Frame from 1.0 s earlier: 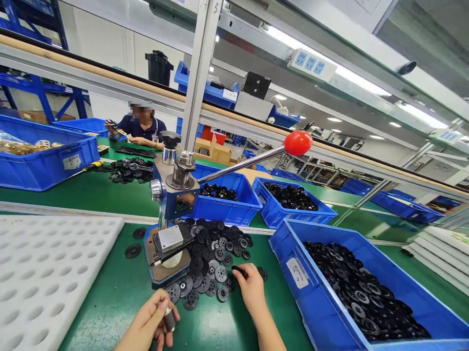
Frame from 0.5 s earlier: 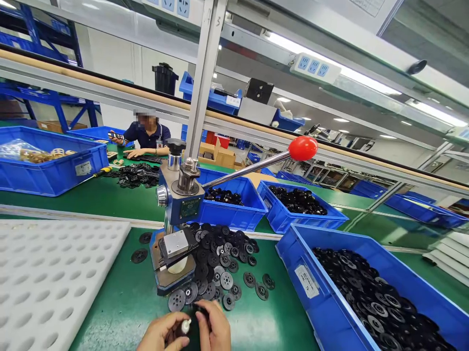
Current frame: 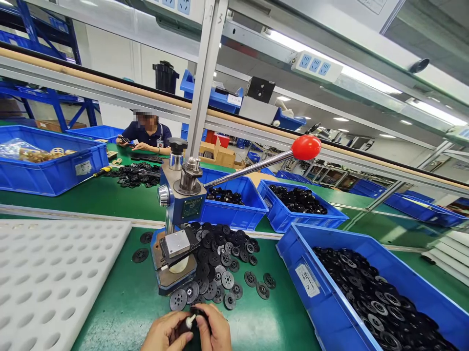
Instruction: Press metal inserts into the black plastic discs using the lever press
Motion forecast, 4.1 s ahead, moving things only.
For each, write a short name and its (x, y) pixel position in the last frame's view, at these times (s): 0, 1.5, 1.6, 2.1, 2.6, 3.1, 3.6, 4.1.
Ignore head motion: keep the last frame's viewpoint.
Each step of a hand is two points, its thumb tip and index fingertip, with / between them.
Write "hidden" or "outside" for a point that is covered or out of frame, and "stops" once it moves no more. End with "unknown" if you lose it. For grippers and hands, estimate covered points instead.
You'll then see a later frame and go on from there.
small cylindrical metal insert: (188, 324) (184, 313) (182, 313) (181, 312) (176, 312) (180, 311) (185, 316) (179, 329)
black perforated plastic disc: (196, 317) (182, 315) (182, 317) (181, 314) (175, 314) (179, 312) (184, 318) (177, 328)
black plastic disc with raised hub: hidden (236, 299) (222, 317) (206, 311) (205, 318) (210, 310) (213, 312) (182, 326)
left hand: (189, 333)/(193, 322) (189, 329)/(185, 326) (188, 329)/(185, 325) (183, 330)/(183, 322) (184, 326)/(182, 314) (186, 327)/(182, 331) stops
right hand: (200, 316)/(193, 307) (228, 314)/(225, 306) (221, 318)/(219, 318) (204, 318)/(210, 304) (201, 319)/(208, 305) (203, 319)/(210, 302) (205, 315)/(211, 302) (174, 338)/(182, 314)

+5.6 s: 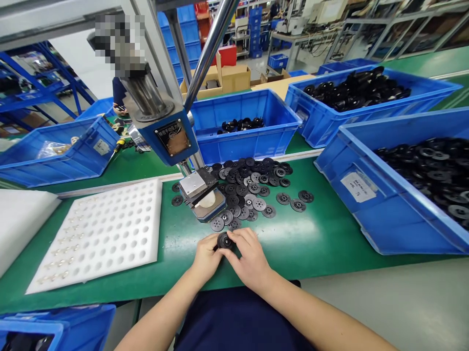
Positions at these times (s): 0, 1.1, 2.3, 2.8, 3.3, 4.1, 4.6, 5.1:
press lever with red knob: (218, 29) (218, 29) (296, 129) (283, 147) (277, 150) (269, 154) (265, 153) (257, 157)
black perforated plastic disc: (224, 241) (189, 179) (197, 175) (197, 175) (200, 178) (202, 174) stops
black plastic disc with raised hub: (226, 241) (190, 179) (198, 173) (198, 173) (201, 176) stops
left hand: (225, 243)/(231, 241) (191, 173)/(185, 168) (204, 176)/(206, 174) (203, 175)/(206, 175) (204, 174)/(203, 172) (208, 172)/(204, 173) stops
right hand: (223, 246)/(224, 234) (246, 232)/(239, 233) (354, 126)/(357, 114) (327, 159)/(323, 151) unknown

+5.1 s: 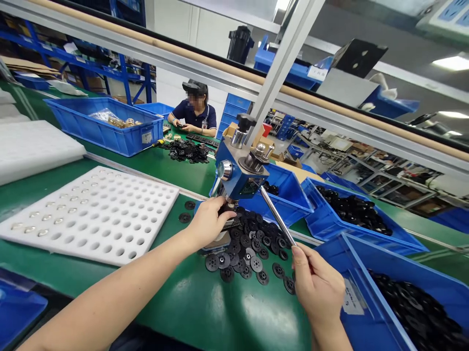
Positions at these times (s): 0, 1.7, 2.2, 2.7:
press lever with red knob: (281, 221) hidden hidden (337, 222)
black perforated plastic disc: (226, 209) (233, 216) (227, 213) (199, 227)
black plastic disc with raised hub: (228, 208) (234, 215) (229, 212) (199, 227)
left hand: (232, 210)/(230, 210) (239, 219)/(230, 216) (237, 214)/(228, 211) (212, 229)/(206, 227)

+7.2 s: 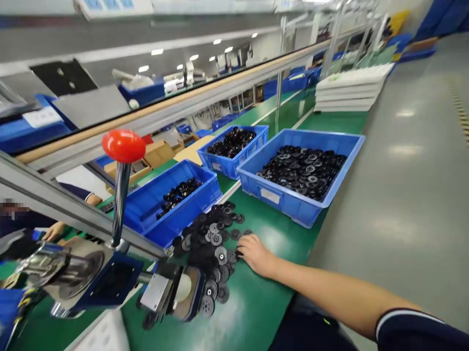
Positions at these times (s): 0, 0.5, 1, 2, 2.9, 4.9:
small cylindrical metal insert: hidden hidden hidden outside (208, 328) (218, 333)
black perforated plastic disc: (239, 253) (241, 257) (238, 290) (229, 345) (208, 329) (219, 334)
black plastic disc with raised hub: hidden hidden hidden hidden (224, 229) (228, 321)
right hand: (238, 258)/(236, 259) (240, 256)/(236, 256) (234, 293)/(235, 295) outside/(219, 328) (226, 230)/(221, 228) (234, 328)/(224, 307)

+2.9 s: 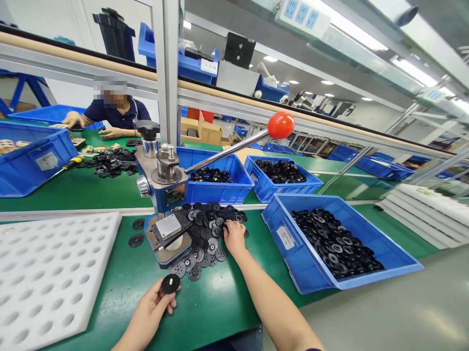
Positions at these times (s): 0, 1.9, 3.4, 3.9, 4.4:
small cylindrical metal insert: (171, 283) (175, 293) (179, 299) (150, 224) (168, 212)
black perforated plastic disc: (171, 284) (175, 295) (179, 298) (160, 230) (169, 221)
black plastic disc with raised hub: (226, 226) (190, 292) (184, 297) (161, 233) (170, 223)
left hand: (179, 289)/(179, 289) (180, 302)/(182, 304) (179, 306)/(180, 299) (162, 230)/(158, 225) (176, 218)/(177, 213)
right hand: (227, 228)/(224, 224) (191, 301)/(193, 280) (176, 302)/(176, 285) (208, 283)/(203, 278) (275, 192)/(274, 176)

